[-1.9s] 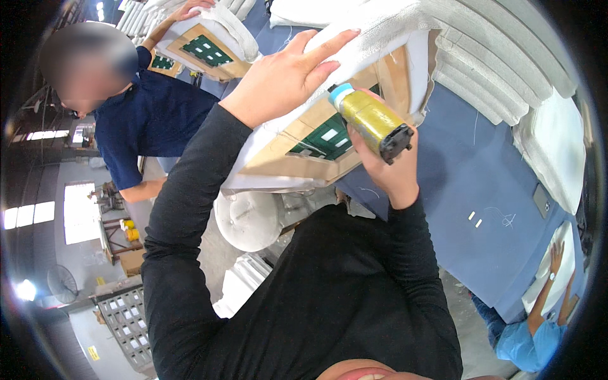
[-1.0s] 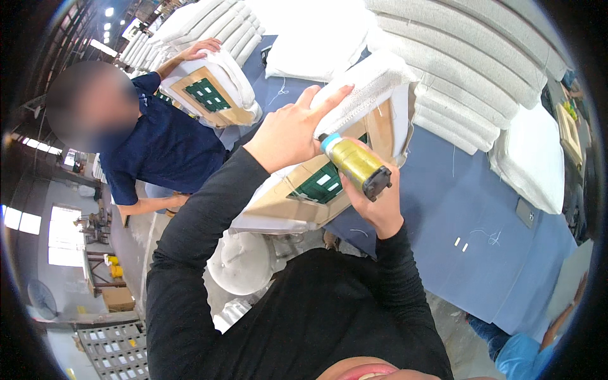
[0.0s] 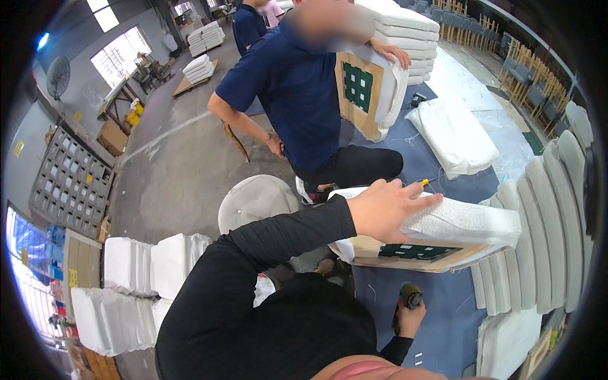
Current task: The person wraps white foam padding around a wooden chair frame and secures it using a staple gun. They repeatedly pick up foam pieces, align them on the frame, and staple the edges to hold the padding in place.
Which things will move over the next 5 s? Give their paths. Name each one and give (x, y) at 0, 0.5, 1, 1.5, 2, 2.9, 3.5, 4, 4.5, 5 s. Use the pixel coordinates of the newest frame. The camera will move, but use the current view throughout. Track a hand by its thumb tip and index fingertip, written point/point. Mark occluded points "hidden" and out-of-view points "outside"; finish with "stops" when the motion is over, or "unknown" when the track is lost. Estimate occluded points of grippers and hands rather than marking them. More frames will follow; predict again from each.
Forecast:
white upholstered wooden chair seat: (427, 233) (421, 230) (426, 225) (434, 214) (441, 225) (447, 224) (423, 218) (429, 227) (430, 230) (439, 225)
yellow staple gun with blue ring: (409, 299) (409, 287) (446, 262) (437, 248) (434, 248) (429, 250) (418, 248) (419, 248) (425, 248) (415, 247)
left hand: (403, 239)/(439, 196) (401, 233)/(431, 188) (426, 217)/(433, 175) (456, 170)/(444, 163) (440, 203)/(462, 190) (420, 209)/(466, 196) (441, 174)/(432, 165) (423, 199)/(447, 185) (415, 208)/(453, 198) (405, 214)/(452, 194)
right hand: (402, 299)/(408, 296) (400, 288)/(407, 284) (434, 258)/(448, 245) (423, 250)/(451, 231) (423, 251)/(444, 231) (420, 255)/(443, 231) (404, 249)/(435, 230) (405, 252)/(433, 230) (415, 252)/(440, 229) (403, 253)/(431, 228)

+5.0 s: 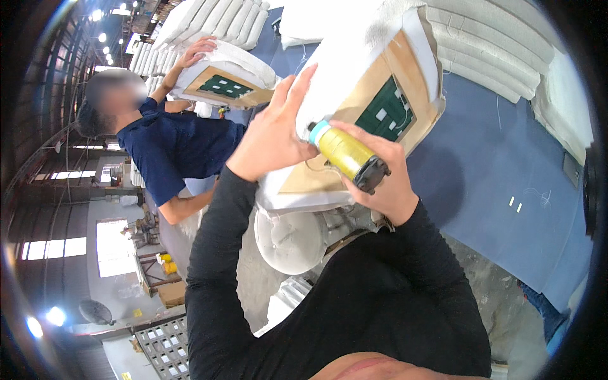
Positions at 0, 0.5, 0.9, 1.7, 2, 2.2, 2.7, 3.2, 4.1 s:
white upholstered wooden chair seat: (351, 104) (348, 130) (345, 132) (339, 130) (343, 136) (343, 137) (340, 133) (339, 124) (334, 137)
yellow staple gun with blue ring: (349, 155) (354, 169) (355, 169) (347, 188) (341, 192) (338, 191) (333, 188) (322, 197) (456, 214)
left hand: (315, 137)/(318, 70) (308, 132)/(306, 89) (312, 143)/(313, 96) (289, 132)/(286, 86) (292, 141)/(292, 103) (297, 150)/(298, 111) (300, 160)/(303, 112) (293, 167)/(292, 111) (333, 173)/(295, 134)
right hand: (349, 170)/(337, 123) (348, 183)/(343, 131) (350, 176)/(343, 136) (346, 199)/(333, 155) (343, 199)/(331, 160) (340, 197)/(329, 159) (331, 193)/(322, 153) (327, 208)/(313, 165) (475, 55)/(478, 38)

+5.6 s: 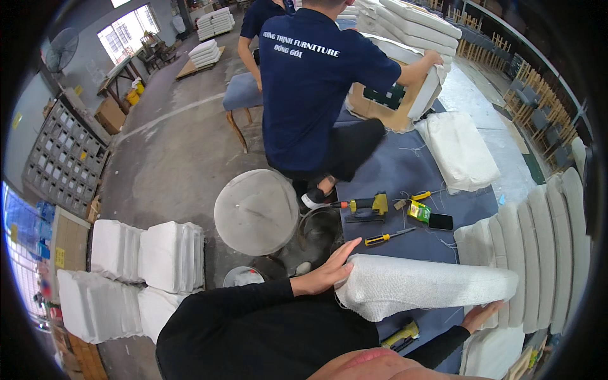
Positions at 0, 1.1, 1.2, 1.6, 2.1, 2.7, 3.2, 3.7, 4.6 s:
white upholstered wooden chair seat: (426, 288) (460, 252) (460, 252) (453, 250) (450, 246) (450, 251) (442, 250) (443, 252) (438, 241)
yellow staple gun with blue ring: (402, 336) (410, 333) (408, 331) (418, 325) (434, 279) (407, 263) (396, 262) (387, 261) (405, 289)
left hand: (350, 260)/(359, 240) (410, 239)/(437, 201) (412, 244)/(437, 202) (423, 258)/(442, 203) (461, 203)/(446, 192) (429, 225)/(453, 212) (410, 224)/(446, 220) (399, 222)/(448, 223) (416, 199)/(423, 193)
right hand: (503, 301)/(503, 299) (389, 330)/(406, 332) (384, 329)/(404, 330) (416, 318)/(418, 318) (409, 267)/(431, 257) (391, 269)/(429, 251) (399, 266)/(428, 251) (383, 266)/(422, 249) (385, 293)/(399, 271)

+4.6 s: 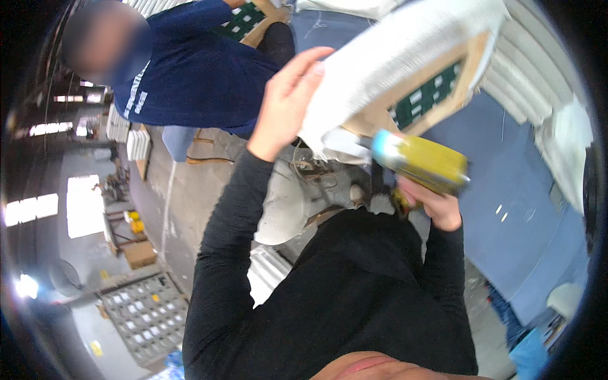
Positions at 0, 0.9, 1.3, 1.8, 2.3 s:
white upholstered wooden chair seat: (399, 81) (454, 130) (463, 130) (447, 122) (449, 109)
yellow staple gun with blue ring: (418, 163) (501, 178) (506, 192) (497, 204) (487, 188)
left hand: (321, 70)/(329, 55) (397, 256)/(370, 221) (362, 201)/(358, 177) (364, 154)/(381, 137) (387, 94)/(385, 95)
right hand: (401, 185)/(399, 147) (561, 170)/(558, 113) (559, 156)/(564, 146) (565, 181)/(569, 159) (552, 192)/(556, 131)

